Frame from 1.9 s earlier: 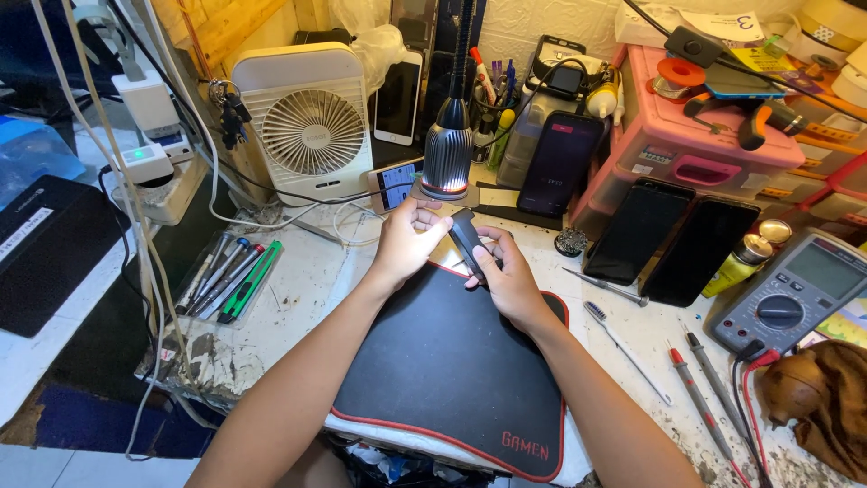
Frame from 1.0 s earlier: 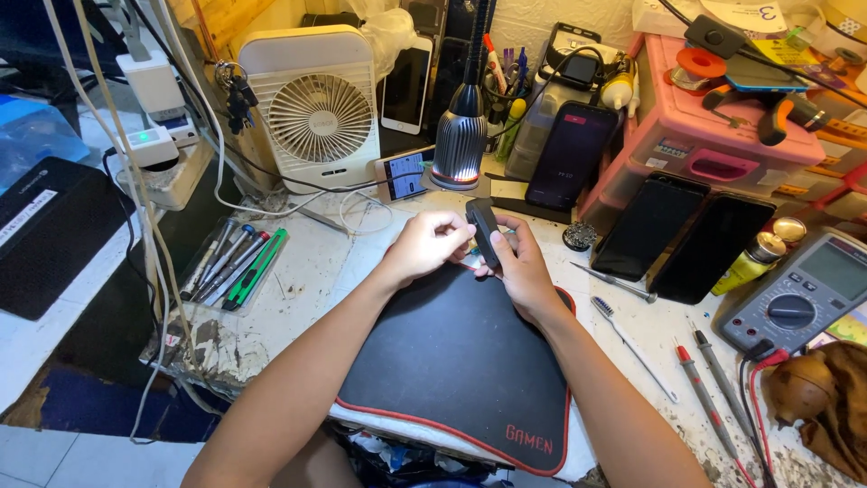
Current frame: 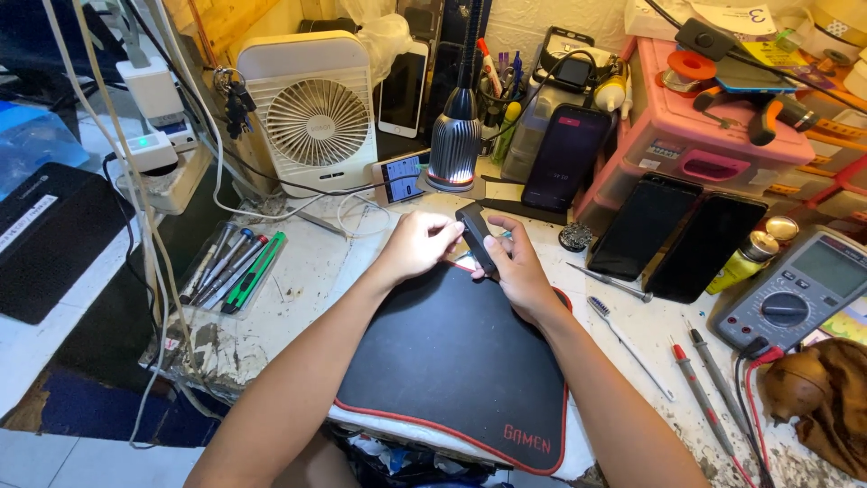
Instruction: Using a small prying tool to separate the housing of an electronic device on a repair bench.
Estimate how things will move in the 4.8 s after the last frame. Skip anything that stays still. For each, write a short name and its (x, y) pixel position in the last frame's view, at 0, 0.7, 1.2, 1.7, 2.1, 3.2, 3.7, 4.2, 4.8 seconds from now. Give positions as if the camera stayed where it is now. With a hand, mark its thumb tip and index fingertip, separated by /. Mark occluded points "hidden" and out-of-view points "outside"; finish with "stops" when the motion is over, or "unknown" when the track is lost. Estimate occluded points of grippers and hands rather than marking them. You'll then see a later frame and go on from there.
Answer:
left hand: (457, 223)/(456, 248) (461, 228)/(464, 249) (459, 221)/(462, 237) (455, 216)/(457, 237) (466, 220)/(467, 255) (453, 207)/(457, 249) (457, 208)/(455, 249) (449, 199)/(455, 239) (458, 207)/(465, 247)

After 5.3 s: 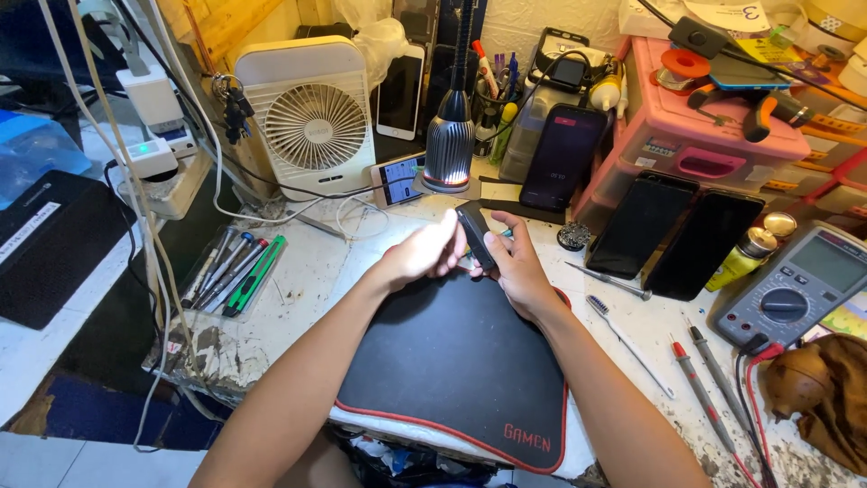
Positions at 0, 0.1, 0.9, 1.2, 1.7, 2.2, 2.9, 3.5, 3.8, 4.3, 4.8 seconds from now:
small black electronic device: (477, 236) (478, 235) (487, 231) (485, 234) (488, 232) (481, 235) (479, 237) (483, 237) (492, 222) (476, 238) (481, 239)
small thin metal prying tool: hidden hidden hidden hidden hidden hidden (454, 223) (465, 231) (472, 226) hidden hidden
left hand: (453, 210)/(463, 254) (464, 218)/(464, 269) (456, 233)/(463, 207) (456, 233)/(462, 209) (456, 232)/(464, 226) (450, 221)/(454, 206) (455, 225)/(455, 223) (460, 233)/(460, 234) (462, 234)/(466, 224) (446, 203)/(457, 201) (465, 230)/(463, 210)
right hand: (491, 236)/(493, 216) (493, 236)/(494, 217) (502, 229)/(498, 215) (500, 229)/(498, 214) (504, 229)/(500, 217) (496, 230)/(492, 215) (494, 234)/(496, 216) (497, 236)/(501, 216) (503, 234)/(512, 210) (472, 256)/(479, 223) (483, 253)/(479, 227)

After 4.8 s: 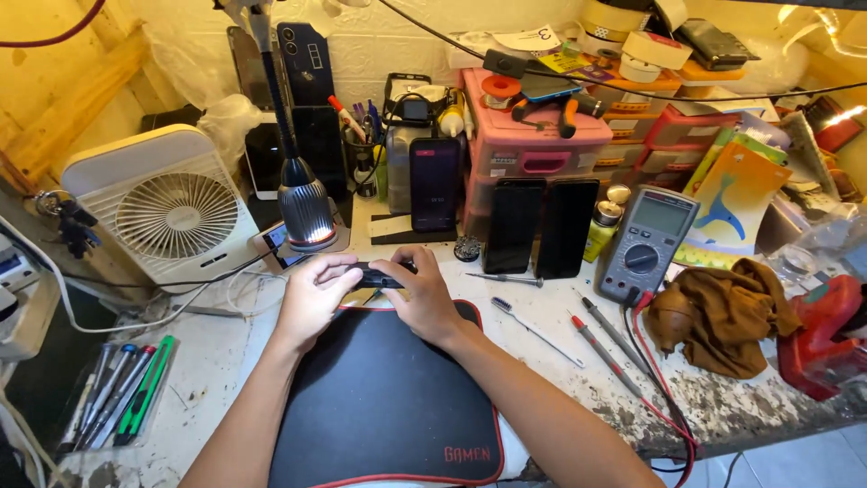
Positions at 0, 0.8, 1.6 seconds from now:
small black electronic device: (378, 275) (374, 280) (525, 137)
left hand: (359, 271)/(353, 253) (361, 277)/(359, 252) (354, 276)/(363, 276)
right hand: (385, 288)/(372, 266) (387, 291)/(375, 269) (525, 162)/(541, 128)

